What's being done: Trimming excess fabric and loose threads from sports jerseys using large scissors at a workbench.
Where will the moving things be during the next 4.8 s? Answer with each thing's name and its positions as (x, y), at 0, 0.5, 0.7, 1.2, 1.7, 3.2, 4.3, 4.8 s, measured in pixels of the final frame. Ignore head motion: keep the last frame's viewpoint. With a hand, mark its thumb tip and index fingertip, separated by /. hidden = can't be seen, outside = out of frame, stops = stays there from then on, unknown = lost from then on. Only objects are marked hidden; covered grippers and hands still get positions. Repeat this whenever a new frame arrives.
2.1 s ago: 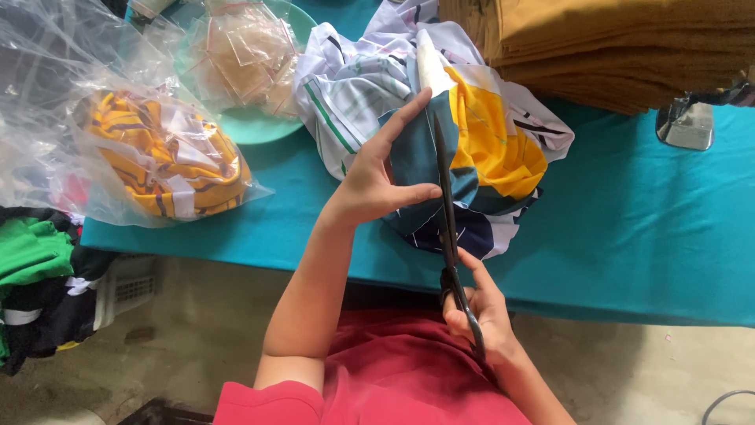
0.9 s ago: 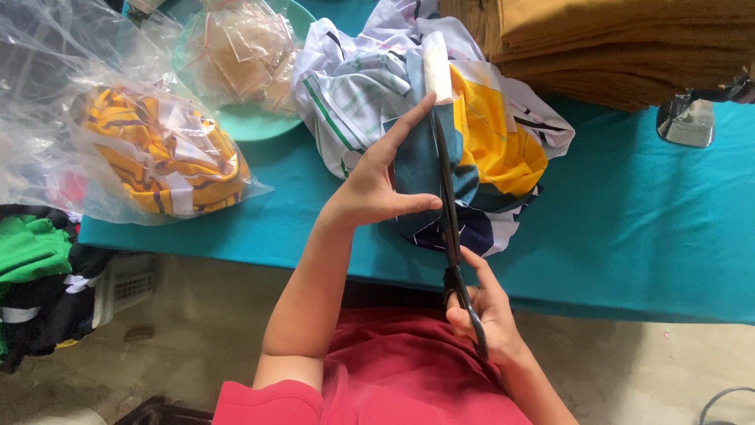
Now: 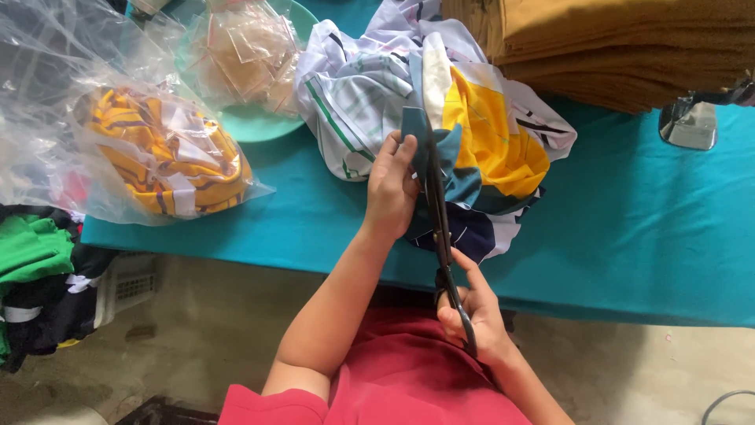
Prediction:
large black scissors: (444, 246) (426, 264) (429, 263) (436, 251) (447, 246) (447, 238) (454, 248) (452, 251)
left hand: (412, 140)/(418, 144) (379, 102)/(429, 90) (390, 108)/(440, 107) (389, 113)/(425, 111) (391, 129)/(396, 132) (371, 19)/(366, 32) (392, 259)/(392, 243) (414, 138)/(419, 131)
right hand: (440, 312)/(446, 250) (438, 334)/(433, 270) (442, 333)/(434, 269) (445, 320)/(443, 259) (451, 314)/(452, 254) (447, 310)/(455, 252) (457, 319)/(460, 256) (460, 327)/(459, 261)

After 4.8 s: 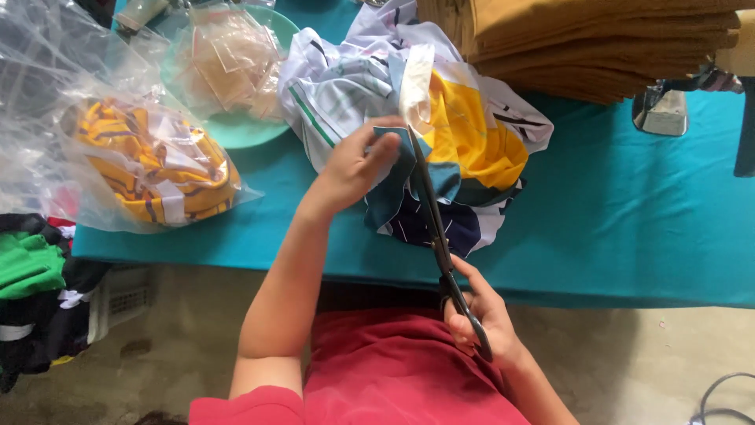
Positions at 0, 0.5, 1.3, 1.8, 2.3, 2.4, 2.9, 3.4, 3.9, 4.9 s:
large black scissors: (440, 248) (434, 248) (431, 248) (429, 246) (431, 245) (432, 245) (428, 242) (428, 238) (433, 236) (436, 233)
left hand: (394, 138)/(401, 133) (381, 144)/(372, 173) (389, 153)/(398, 147) (391, 161)/(396, 168) (401, 165)/(401, 166) (397, 163)/(398, 155) (394, 158)/(400, 149) (397, 168)/(397, 151) (404, 171)/(408, 156) (407, 161)/(421, 155)
right hand: (450, 321)/(448, 258) (443, 317)/(441, 256) (439, 319)/(439, 258) (435, 317)/(435, 256) (437, 316)/(436, 256) (437, 317)/(437, 255) (434, 316)/(434, 255) (436, 316)/(435, 249) (436, 312)/(434, 246) (450, 312)/(440, 248)

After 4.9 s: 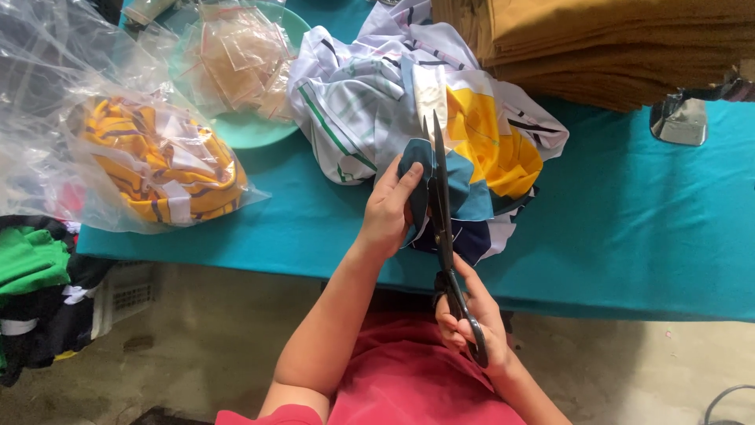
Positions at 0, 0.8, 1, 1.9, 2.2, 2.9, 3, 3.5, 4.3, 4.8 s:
left hand: (418, 165)/(433, 160) (435, 160)/(446, 163) (432, 163)/(447, 160) (427, 171)/(421, 173) (427, 170)/(418, 173) (424, 165)/(432, 167) (423, 163)/(433, 166) (424, 165)/(434, 167) (426, 168)/(435, 170) (427, 171)/(438, 171)
right hand: (458, 322)/(448, 254) (473, 318)/(457, 244) (470, 322)/(454, 245) (459, 326)/(448, 247) (462, 328)/(450, 248) (461, 329)/(449, 249) (460, 328)/(450, 249) (455, 326)/(447, 247) (448, 319)/(449, 249) (446, 319)/(450, 249)

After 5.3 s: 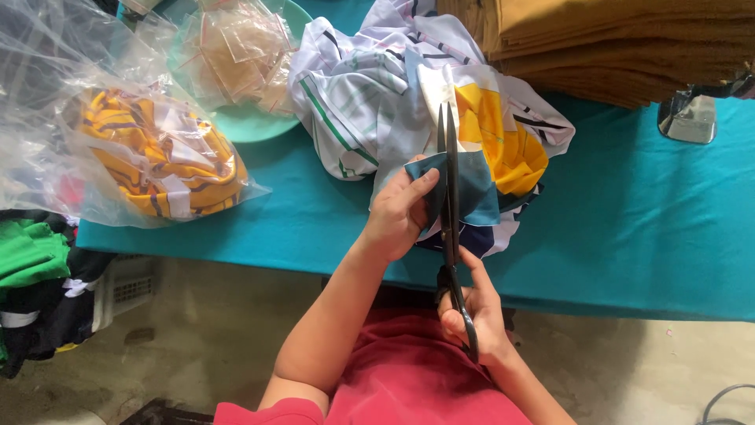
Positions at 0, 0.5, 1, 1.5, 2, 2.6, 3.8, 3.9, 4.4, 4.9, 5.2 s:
large black scissors: (451, 236) (454, 233) (453, 231) (449, 231) (450, 223) (518, 197) (549, 165) stops
teal fabric strip: hidden hidden hidden hidden hidden (404, 213) (467, 145) (444, 149) (476, 248) (473, 291) (455, 184)
left hand: (432, 172)/(446, 168) (433, 175)/(447, 170) (435, 179)/(443, 176) (431, 178)/(440, 177) (434, 184)/(441, 179) (420, 199)/(406, 195) (490, 14)/outside (436, 10)/outside (474, 261)/(466, 244) (467, 273)/(480, 286) (470, 109)/(484, 111)
right hand: (445, 315)/(452, 247) (451, 315)/(454, 244) (450, 315)/(454, 244) (437, 305)/(450, 243) (447, 302)/(450, 238) (506, 260)/(531, 196) (452, 282)/(443, 281) (456, 305)/(450, 309) (457, 269)/(453, 263) (445, 260)/(458, 202) (430, 251)/(418, 254)

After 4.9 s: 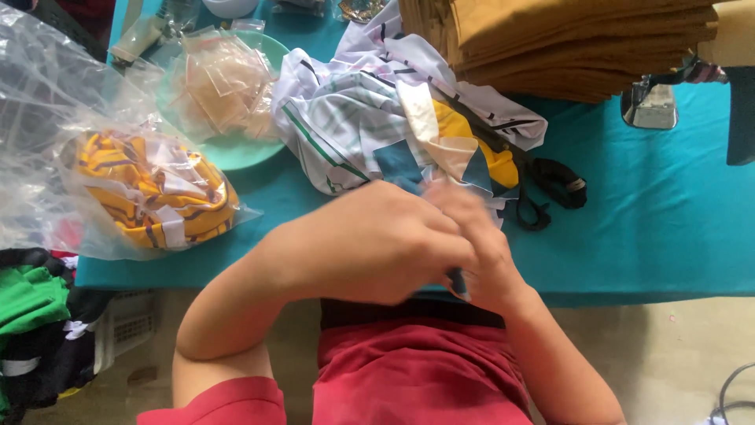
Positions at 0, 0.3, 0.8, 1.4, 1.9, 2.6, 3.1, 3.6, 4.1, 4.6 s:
teal fabric strip: (457, 281) (428, 182) (459, 190) (432, 239) (464, 244) outside hidden hidden hidden hidden
left hand: (443, 260)/(456, 271) (426, 110)/(438, 109) (425, 205)/(420, 200) (413, 204)/(424, 194) (452, 275)/(450, 253) (368, 226)/(362, 239) (434, 252)/(387, 170) (448, 199)/(459, 134) (512, 182)/(461, 113) (509, 168)/(509, 138)
right hand: (431, 259)/(437, 201) (416, 251)/(406, 256) (449, 201)/(435, 210) (440, 263)/(430, 264) (464, 239)/(459, 227) outside (442, 145)/(430, 78) (484, 212)/(466, 150) (550, 257)/(482, 187) (588, 238)/(615, 197)

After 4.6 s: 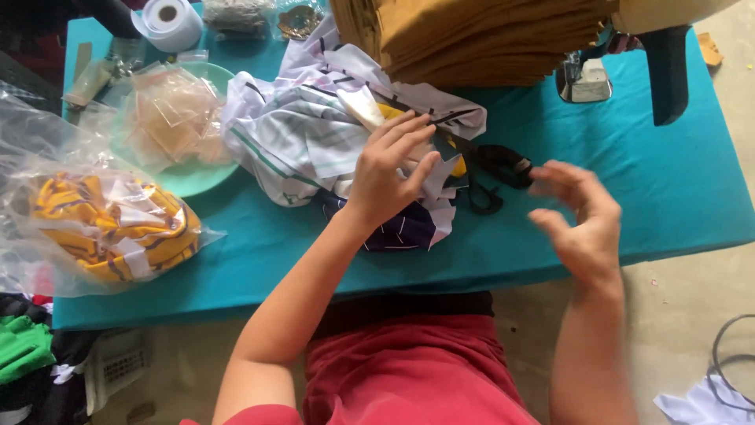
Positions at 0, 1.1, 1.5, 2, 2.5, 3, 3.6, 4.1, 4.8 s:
large black scissors: (468, 151) (455, 139) (480, 162) (423, 189) (401, 222) (413, 138) (408, 149) stops
yellow and teal jersey piece: (407, 132) (383, 147) (382, 172) (387, 187) (356, 219) (370, 219) (426, 234) (489, 163) (477, 97)
left hand: (442, 157)/(438, 129) (328, 176)/(335, 167) (309, 229)/(311, 228) (347, 238)/(345, 235) (295, 200)/(293, 183) (367, 198)/(373, 212) (387, 205)/(397, 181) (407, 254)/(399, 250) (304, 230)/(311, 230)
right hand: (528, 213)/(547, 171) (456, 155)/(452, 132) (467, 176)/(479, 154) (410, 198)/(420, 196) (408, 242)/(403, 202) (431, 164)/(422, 114) (442, 236)/(438, 227) (510, 166)/(493, 126) (640, 1)/outside

